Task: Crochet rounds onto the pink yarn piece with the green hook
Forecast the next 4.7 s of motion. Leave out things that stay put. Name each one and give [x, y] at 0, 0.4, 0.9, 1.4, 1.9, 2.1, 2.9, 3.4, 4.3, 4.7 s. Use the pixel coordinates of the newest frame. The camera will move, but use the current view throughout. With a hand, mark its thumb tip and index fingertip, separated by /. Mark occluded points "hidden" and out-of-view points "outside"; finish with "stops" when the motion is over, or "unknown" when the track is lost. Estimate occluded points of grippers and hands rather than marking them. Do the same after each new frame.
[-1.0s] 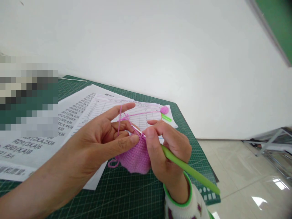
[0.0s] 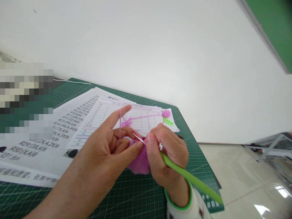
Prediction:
pink crocheted piece: [137, 161] [135, 162] [143, 173] [142, 174] [142, 168] [145, 161] [156, 141] [154, 144] [139, 158] [140, 158]
green crochet hook: [180, 171] [164, 178] [188, 181] [210, 171] [187, 178] [192, 174] [193, 157] [184, 135] [172, 140] [170, 139]
right hand: [149, 135]/[153, 156] [150, 142]/[147, 150] [166, 153]/[151, 154] [187, 148]/[169, 167] [161, 142]/[152, 148] [166, 141]/[156, 153] [174, 125]/[163, 131] [170, 115]/[159, 131] [143, 140]/[146, 145] [146, 145]/[154, 152]

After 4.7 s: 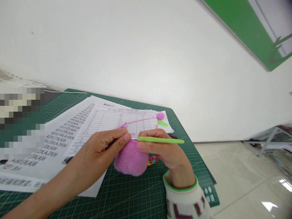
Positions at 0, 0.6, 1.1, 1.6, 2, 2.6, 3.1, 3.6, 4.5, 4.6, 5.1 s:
pink crocheted piece: [131, 159] [136, 154] [134, 151] [132, 146] stops
green crochet hook: [157, 140] [154, 134] [153, 136] [153, 147] [154, 148] [153, 142] [153, 141] [154, 142] stops
left hand: [131, 136]/[124, 154] [129, 133]/[122, 151] [122, 139]/[125, 151] [115, 155]/[125, 161] [117, 155]/[127, 160] [118, 148]/[124, 155] [118, 147]/[124, 153] [117, 148]/[123, 160] [113, 147]/[120, 162] [115, 147]/[119, 164] [115, 148]/[118, 164]
right hand: [135, 147]/[145, 152] [146, 140]/[150, 149] [144, 153]/[146, 145] [131, 183]/[125, 133] [127, 175]/[123, 134] [129, 180]/[125, 133] [128, 172]/[124, 132] [128, 187]/[123, 134] [135, 157]/[124, 131] [133, 164]/[125, 131] [132, 167]/[125, 132]

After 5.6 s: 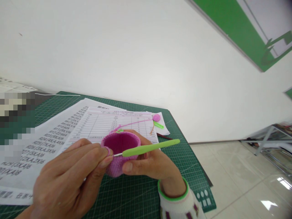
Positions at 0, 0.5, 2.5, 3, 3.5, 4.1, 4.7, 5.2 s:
pink crocheted piece: [120, 153] [120, 153] [131, 162] [126, 167] [128, 165] [130, 172] [122, 183] [123, 175]
green crochet hook: [146, 148] [146, 148] [157, 151] [155, 163] [158, 167] [160, 158] [164, 164] [160, 175]
left hand: [103, 156]/[106, 174] [103, 156]/[107, 172] [130, 148]/[130, 124] [127, 149]/[116, 114] [127, 147]/[123, 119] [123, 151]/[123, 123] [122, 152]/[125, 125] [123, 150]/[121, 122]
right hand: [118, 172]/[112, 138] [119, 174]/[114, 139] [138, 136]/[144, 155] [127, 148]/[133, 159] [132, 143]/[137, 159] [135, 143]/[135, 159] [136, 154]/[131, 167] [134, 149]/[131, 161]

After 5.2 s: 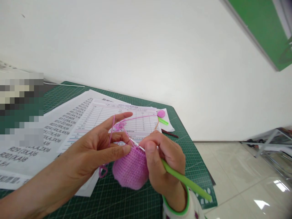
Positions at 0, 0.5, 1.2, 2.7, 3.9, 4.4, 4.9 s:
pink crocheted piece: [131, 168] [130, 172] [139, 157] [147, 151] [141, 155] [139, 151] [132, 149]
green crochet hook: [172, 172] [171, 167] [173, 157] [169, 132] [167, 141] [168, 146] [161, 152]
left hand: [131, 143]/[128, 115] [125, 149]/[126, 117] [118, 129]/[121, 115] [120, 117]/[125, 128] [108, 110]/[121, 113] [125, 130]/[129, 130] [132, 129]/[136, 118]
right hand: [144, 143]/[140, 155] [142, 142]/[140, 154] [151, 131]/[149, 150] [150, 121]/[150, 135] [144, 127]/[144, 144] [145, 126]/[145, 144] [142, 127]/[143, 144]

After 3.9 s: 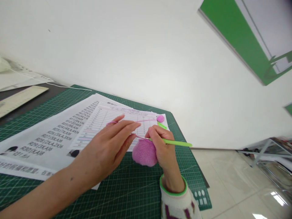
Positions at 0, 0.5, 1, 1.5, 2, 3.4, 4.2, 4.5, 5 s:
pink crocheted piece: [145, 153] [143, 149] [138, 147] [137, 151] [135, 152] [134, 153] [136, 158] [137, 160] [138, 160]
green crochet hook: [167, 142] [168, 146] [162, 151] [163, 163] [160, 167] [161, 162] [165, 165] [169, 168] [171, 164]
left hand: [120, 113]/[130, 116] [132, 130]/[136, 131] [138, 130]/[141, 121] [143, 138]/[145, 123] [143, 138]/[145, 126] [141, 138]/[141, 122] [144, 143]/[147, 125] [143, 143]/[147, 128] [144, 144]/[148, 127]
right hand: [148, 129]/[148, 144] [149, 128]/[148, 143] [147, 128]/[147, 144] [145, 134]/[144, 147] [147, 135]/[142, 149] [146, 138]/[142, 145] [144, 141]/[142, 149] [152, 140]/[146, 151] [151, 141]/[150, 155]

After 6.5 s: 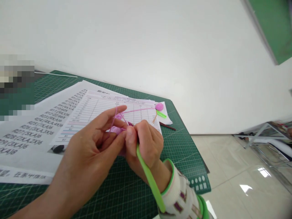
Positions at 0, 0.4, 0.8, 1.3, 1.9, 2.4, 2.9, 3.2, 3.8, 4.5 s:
pink crocheted piece: [119, 134] [122, 147] [124, 155] [128, 158] [125, 150] [125, 148] [129, 159] [129, 163] [129, 158] [129, 159]
green crochet hook: [146, 170] [151, 175] [170, 173] [170, 170] [155, 175] [153, 176] [174, 175] [182, 163] [169, 174] [165, 172]
left hand: [134, 133]/[126, 109] [128, 127]/[129, 111] [130, 129]/[130, 110] [131, 135]/[135, 116] [138, 136]/[132, 113] [130, 129]/[133, 114] [130, 134]/[135, 116] [132, 135]/[136, 115] [135, 139]/[137, 118] [135, 144]/[131, 109]
right hand: [129, 129]/[130, 142] [134, 145]/[128, 142] [140, 141]/[137, 154] [145, 136]/[140, 150] [135, 129]/[136, 150] [135, 145]/[130, 142] [150, 143]/[137, 149] [159, 143]/[144, 155] [144, 136]/[140, 146] [137, 144]/[132, 144]

